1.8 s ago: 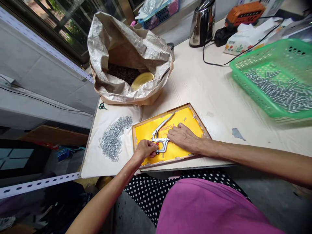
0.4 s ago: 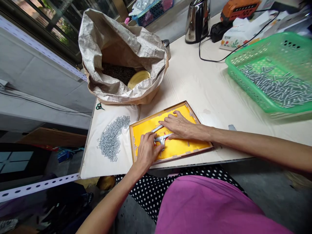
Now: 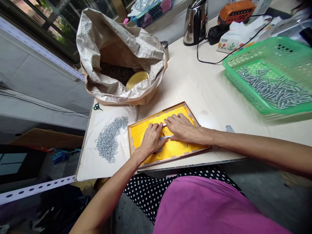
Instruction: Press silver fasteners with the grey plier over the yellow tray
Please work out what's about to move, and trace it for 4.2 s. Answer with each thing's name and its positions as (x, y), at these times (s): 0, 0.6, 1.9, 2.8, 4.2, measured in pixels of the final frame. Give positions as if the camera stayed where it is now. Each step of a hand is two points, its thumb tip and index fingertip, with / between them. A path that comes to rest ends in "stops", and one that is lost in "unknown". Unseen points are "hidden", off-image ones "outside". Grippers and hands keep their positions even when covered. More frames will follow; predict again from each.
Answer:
grey metal plier: (163, 138) (163, 136) (153, 141) (153, 141) (150, 133)
small silver fastener: hidden hidden hidden (122, 131) (134, 146)
left hand: (166, 138)/(163, 125) (164, 137)/(164, 132) (133, 140)/(133, 142) (123, 132)/(123, 134) (137, 147)/(138, 147)
right hand: (170, 136)/(167, 126) (167, 135)/(169, 128) (162, 142)/(164, 142) (159, 140)/(160, 139) (133, 142)/(136, 144)

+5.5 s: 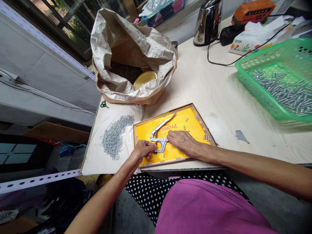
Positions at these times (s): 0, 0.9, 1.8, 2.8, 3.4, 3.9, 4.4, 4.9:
grey metal plier: (162, 140) (162, 142) (164, 143) (167, 138) (156, 143) (168, 143) stops
left hand: (159, 146)/(155, 150) (161, 150)/(155, 153) (165, 147)/(161, 136) (169, 138)/(165, 139) (173, 148)/(175, 150) (141, 143)/(143, 144) (148, 149)/(150, 150) (159, 149)/(161, 150)
right hand: (171, 140)/(169, 142) (171, 142)/(170, 142) (171, 142)/(168, 131) (171, 136)/(172, 136) (170, 123)/(170, 125) (180, 122)/(179, 125) (179, 122)/(180, 124) (177, 122)/(177, 124)

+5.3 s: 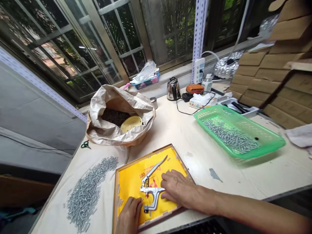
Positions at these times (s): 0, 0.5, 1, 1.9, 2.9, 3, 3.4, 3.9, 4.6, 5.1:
grey metal plier: (154, 190) (156, 190) (154, 192) (154, 193) (154, 193) (154, 193) (156, 194) (161, 187) (149, 194) (152, 184)
small silver fastener: hidden (143, 201) (147, 203) (146, 208) (147, 207) (147, 207) hidden hidden hidden hidden
left hand: (141, 201)/(144, 201) (144, 195)/(142, 200) (151, 201)/(146, 206) (152, 204)/(146, 215) (151, 203)/(145, 217) (149, 202)/(144, 219) (158, 201)/(156, 180) (163, 189)/(161, 185) (122, 191)/(123, 188) (115, 192)/(118, 188)
right hand: (164, 192)/(166, 190) (167, 192)/(164, 194) (165, 191)/(162, 194) (163, 194)/(155, 171) (162, 192)/(160, 181) (163, 192)/(160, 181) (163, 192)/(159, 183) (164, 187)/(164, 185) (159, 197)/(158, 198) (161, 184)/(163, 189)

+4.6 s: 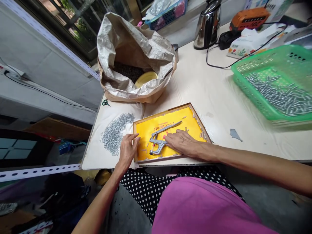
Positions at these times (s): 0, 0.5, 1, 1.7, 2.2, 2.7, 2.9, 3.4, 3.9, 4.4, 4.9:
grey metal plier: (160, 142) (163, 135) (165, 136) (164, 135) (162, 134) (162, 134) (162, 134) (162, 134) (163, 135) stops
small silver fastener: hidden hidden hidden (130, 133) (136, 133) (122, 137) (124, 140) (113, 142) (132, 141) (150, 139) (156, 142)
left hand: (138, 137)/(138, 135) (132, 137)/(134, 135) (130, 124)/(133, 125) (131, 132)/(130, 133) (140, 139)/(136, 134) (124, 136)/(124, 134) (122, 140)/(124, 136) (112, 141)/(115, 141) (148, 139)/(151, 140) (152, 138)/(151, 140) (158, 140)/(155, 143)
right hand: (169, 144)/(168, 145) (172, 136)/(173, 139) (171, 138)/(173, 139) (162, 137)/(162, 133) (137, 135)/(137, 137) (119, 141)/(125, 139) (116, 142)/(123, 142) (121, 138)/(120, 138) (171, 139)/(174, 138) (173, 138)/(171, 139) (172, 138)/(170, 140)

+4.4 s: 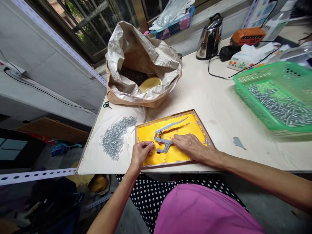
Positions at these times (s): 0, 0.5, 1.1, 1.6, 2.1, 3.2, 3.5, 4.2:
small silver fastener: (154, 144) (159, 147) (159, 150) (160, 151) hidden hidden hidden hidden
left hand: (156, 143)/(154, 145) (162, 145)/(158, 148) (165, 151)/(159, 152) (164, 150)/(159, 154) (173, 144)/(173, 132) (185, 154)/(183, 154) (130, 130)/(132, 132) (126, 126)/(129, 127)
right hand: (177, 143)/(175, 145) (177, 144)/(174, 146) (174, 142)/(175, 143) (175, 145)/(170, 127) (177, 142)/(173, 132) (175, 127)/(177, 130) (179, 126)/(180, 127) (177, 125)/(178, 128)

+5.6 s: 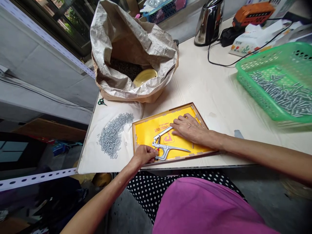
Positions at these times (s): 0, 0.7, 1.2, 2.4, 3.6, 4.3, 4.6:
grey metal plier: (164, 147) (166, 148) (169, 133) (170, 139) (166, 141) (166, 144) (166, 145)
small silver fastener: hidden hidden hidden hidden (159, 145) (160, 151) (160, 152)
left hand: (160, 153)/(156, 157) (170, 153)/(168, 136) (171, 134)/(170, 134) (157, 131)/(159, 131) (162, 145)/(159, 146) (163, 151)/(154, 157) (163, 151)/(156, 157)
right hand: (172, 132)/(173, 128) (176, 147)/(167, 130) (175, 133)/(174, 134) (181, 119)/(181, 121) (176, 119)/(176, 122) (173, 122)/(174, 124) (172, 131)/(174, 127)

